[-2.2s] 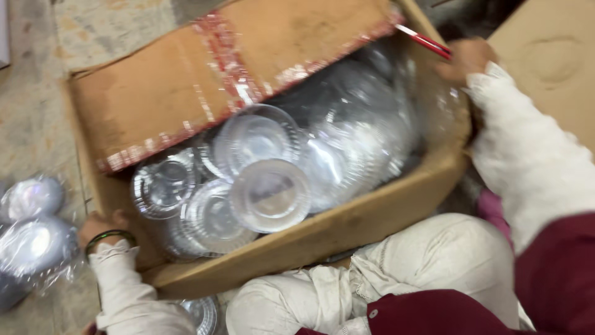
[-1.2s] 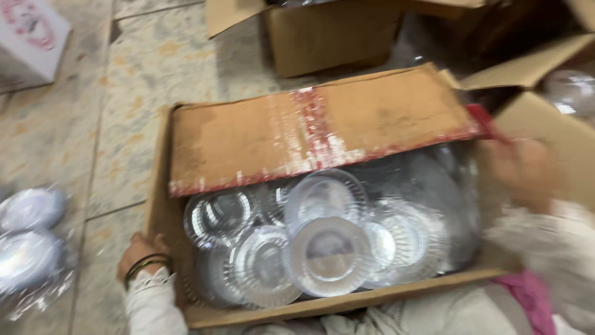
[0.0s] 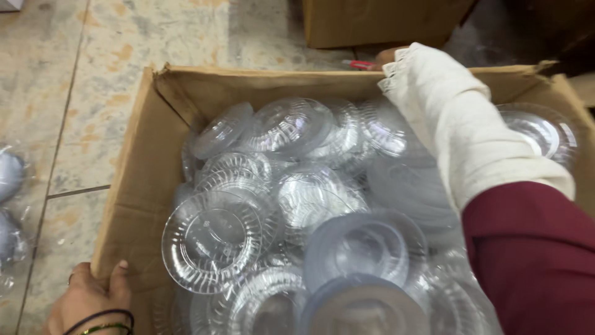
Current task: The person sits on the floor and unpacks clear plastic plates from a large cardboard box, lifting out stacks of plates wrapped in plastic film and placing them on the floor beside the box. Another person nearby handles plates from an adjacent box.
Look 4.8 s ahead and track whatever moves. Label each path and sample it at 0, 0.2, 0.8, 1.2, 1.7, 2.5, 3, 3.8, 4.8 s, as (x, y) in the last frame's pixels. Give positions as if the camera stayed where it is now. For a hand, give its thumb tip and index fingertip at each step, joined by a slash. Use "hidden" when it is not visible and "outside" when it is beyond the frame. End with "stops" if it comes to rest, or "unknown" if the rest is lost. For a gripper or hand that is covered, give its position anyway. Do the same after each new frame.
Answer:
large cardboard box: (344, 223) (345, 228) (363, 233) (376, 238) stops
red utility knife: (363, 65) (377, 18) outside outside outside outside outside outside outside
stack of clear plastic plates: hidden hidden hidden hidden hidden hidden hidden (530, 161) outside
left hand: (130, 265)/(97, 276) (128, 259)/(99, 268) (304, 269)/(305, 275) (332, 268)/(334, 273) outside (402, 200)/(451, 170) (502, 209)/(539, 210) (492, 168)/(492, 142) outside
right hand: (350, 52)/(368, 53) (367, 23)/(385, 17) outside outside outside outside outside outside outside

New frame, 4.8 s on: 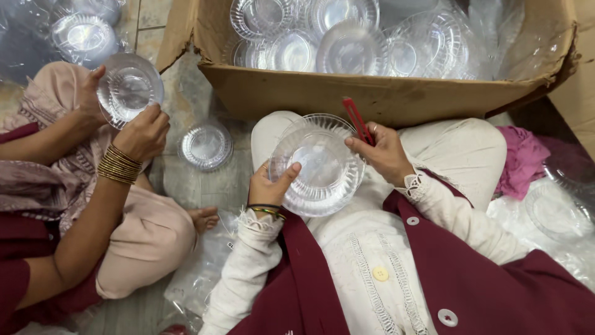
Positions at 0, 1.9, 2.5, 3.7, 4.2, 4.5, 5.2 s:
red utility knife: (359, 122) (432, 123) (412, 124) (436, 116) (391, 127) (393, 131) (429, 119)
stack of clear plastic plates: (316, 167) (281, 149) (338, 168) (311, 159) (322, 162) (339, 171) (278, 145)
left hand: (298, 167)/(292, 163) (255, 140)/(254, 133) (316, 157)/(315, 150) (158, 120)/(156, 118) (299, 152)/(299, 147) (310, 149)/(323, 151) (164, 114)/(158, 115)
right hand: (348, 140)/(352, 141) (419, 136)/(423, 134) (397, 140)/(399, 142) (417, 127)/(419, 131) (378, 151)/(385, 143) (382, 154)/(386, 152) (412, 130)/(419, 127)

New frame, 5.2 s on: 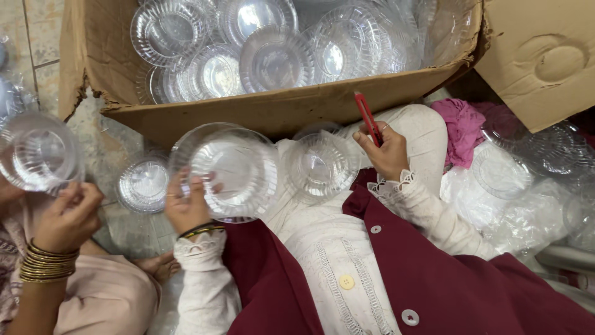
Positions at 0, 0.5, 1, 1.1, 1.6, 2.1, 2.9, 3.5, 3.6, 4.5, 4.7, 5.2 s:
red utility knife: (368, 119) (385, 112) (333, 124) (371, 107) (334, 118) (394, 113) (389, 69) (311, 27) (325, 15) (252, 139) (318, 116) (328, 154)
stack of clear plastic plates: (226, 172) (253, 166) (280, 157) (242, 155) (294, 151) (325, 157) stops
thick stack of clear plastic plates: (277, 61) (277, 61) (277, 61) (277, 61) (277, 61) (277, 61) (270, 16) (286, 48) (274, 42) (217, 181) (248, 194) (290, 198)
left hand: (81, 176)/(72, 179) (210, 163)/(209, 155) (238, 161)/(239, 153) (208, 162)/(216, 155) (239, 151)/(260, 145) (268, 49)/(238, 39) (282, 11)/outside (285, 47)/(254, 20) (271, 38)/(237, 11) (209, 193)/(206, 177) (231, 193)/(224, 168) (281, 177)/(291, 154)
right hand: (354, 134)/(362, 128) (367, 128)/(369, 129) (330, 140)/(333, 136) (358, 124)/(360, 122) (328, 135)/(330, 131) (394, 129)/(395, 124) (392, 88)/(385, 86) (300, 53)/(318, 26) (301, 49)/(323, 17) (263, 174)/(261, 129) (326, 131)/(316, 127) (319, 175)/(328, 170)

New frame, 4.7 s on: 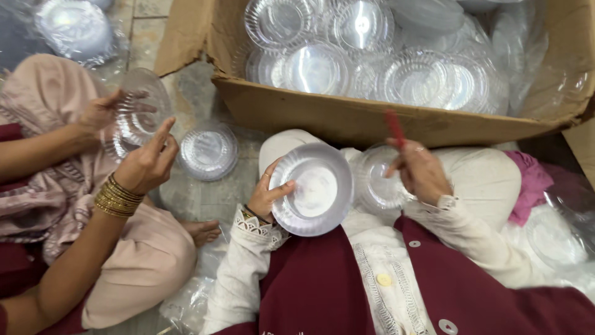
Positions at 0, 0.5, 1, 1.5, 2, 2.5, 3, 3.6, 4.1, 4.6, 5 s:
red utility knife: (397, 133) (394, 173) (414, 157) (522, 110) (534, 75) (551, 72) (569, 70) (512, 31) (426, 146) (487, 143) (458, 151)
thick stack of clear plastic plates: (311, 189) (350, 205) (359, 185) (350, 185) (282, 179) (282, 195) (283, 212) (262, 184) (334, 184) (338, 200) (310, 192)
clear plastic plate: hidden hidden hidden (441, 98) (461, 68) (534, 97) (477, 84) (430, 30) hidden hidden hidden
left hand: (292, 182)/(288, 157) (345, 181)/(357, 162) (350, 156)/(363, 138) (342, 163)/(353, 147) (277, 171)/(279, 154) (264, 198)/(268, 189) (264, 192)/(273, 179) (241, 162)/(242, 147) (306, 143)/(314, 137) (328, 173)/(333, 158) (298, 162)/(302, 149)
right hand: (402, 150)/(390, 144) (380, 190)/(389, 188) (399, 164)/(403, 166) (492, 110)/(491, 112) (510, 73)/(512, 77) (555, 128)/(559, 132) (524, 83)/(531, 79) (479, 43)/(486, 41) (407, 164)/(412, 152) (462, 140)/(464, 146) (436, 158)/(443, 152)

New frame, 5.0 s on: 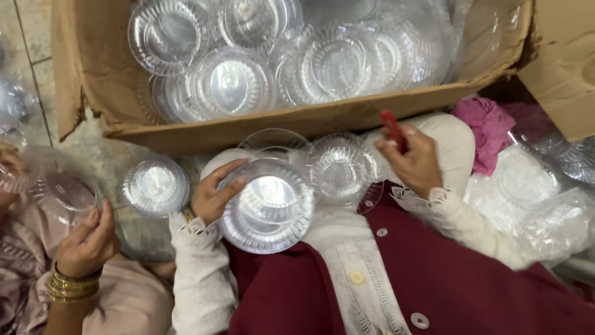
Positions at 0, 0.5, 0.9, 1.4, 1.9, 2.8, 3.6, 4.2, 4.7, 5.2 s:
red utility knife: (394, 131) (413, 118) (384, 127) (332, 152) (364, 170) (382, 173) (360, 151) (348, 173) (352, 177) (352, 181)
thick stack of clear plastic plates: (266, 205) (272, 214) (242, 200) (240, 208) stops
clear plastic plate: hidden hidden (318, 149) (270, 175) (242, 184) (263, 203) (280, 187) (284, 200) (290, 197) (289, 197)
left hand: (243, 181)/(245, 164) (255, 191)/(259, 171) (218, 195)/(206, 179) (257, 201)/(243, 172) (226, 201)/(228, 179) (246, 221)/(246, 198) (252, 204)/(258, 179) (254, 210)/(264, 186) (257, 209)/(267, 182) (257, 207)/(267, 180)
right hand: (374, 145)/(380, 135) (392, 126)/(392, 129) (364, 138)/(368, 139) (326, 161)/(320, 157) (367, 185)/(358, 161) (390, 189)/(378, 176) (369, 156)/(354, 145) (346, 225)/(345, 171) (355, 221)/(352, 178) (353, 219)/(355, 183)

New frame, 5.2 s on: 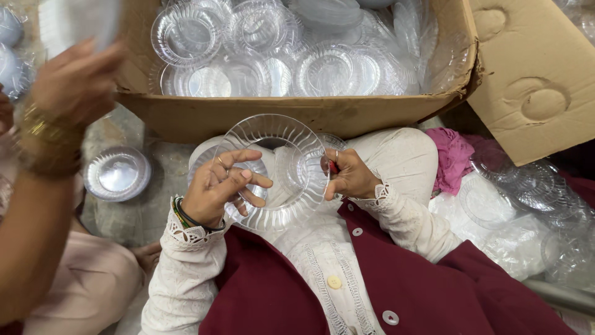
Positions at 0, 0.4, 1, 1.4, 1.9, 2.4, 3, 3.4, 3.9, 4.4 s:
red utility knife: (332, 167) (333, 163) (331, 168) (333, 167) (333, 164) (331, 163) (331, 164) (328, 174) (326, 181) (330, 177)
clear plastic plate: (273, 172) (271, 168) (270, 171) (270, 169) (272, 164) (268, 156) (271, 155) (268, 157) (267, 165) (269, 159)
left hand: (244, 172)/(255, 155) (243, 171)/(252, 154) (241, 173)/(251, 157) (243, 174)/(252, 154) (249, 173)/(251, 152) (248, 170)/(248, 150) (253, 172)/(249, 153) (252, 177)/(247, 157) (255, 184)/(248, 166) (259, 181)/(251, 163)
right hand: (331, 198)/(335, 173) (328, 191)/(332, 165) (327, 194)/(329, 176) (329, 196)/(333, 172) (325, 207)/(328, 162) (315, 203)/(333, 167) (314, 199)/(327, 166) (313, 199)/(330, 182) (309, 204)/(326, 187) (311, 204)/(329, 184)

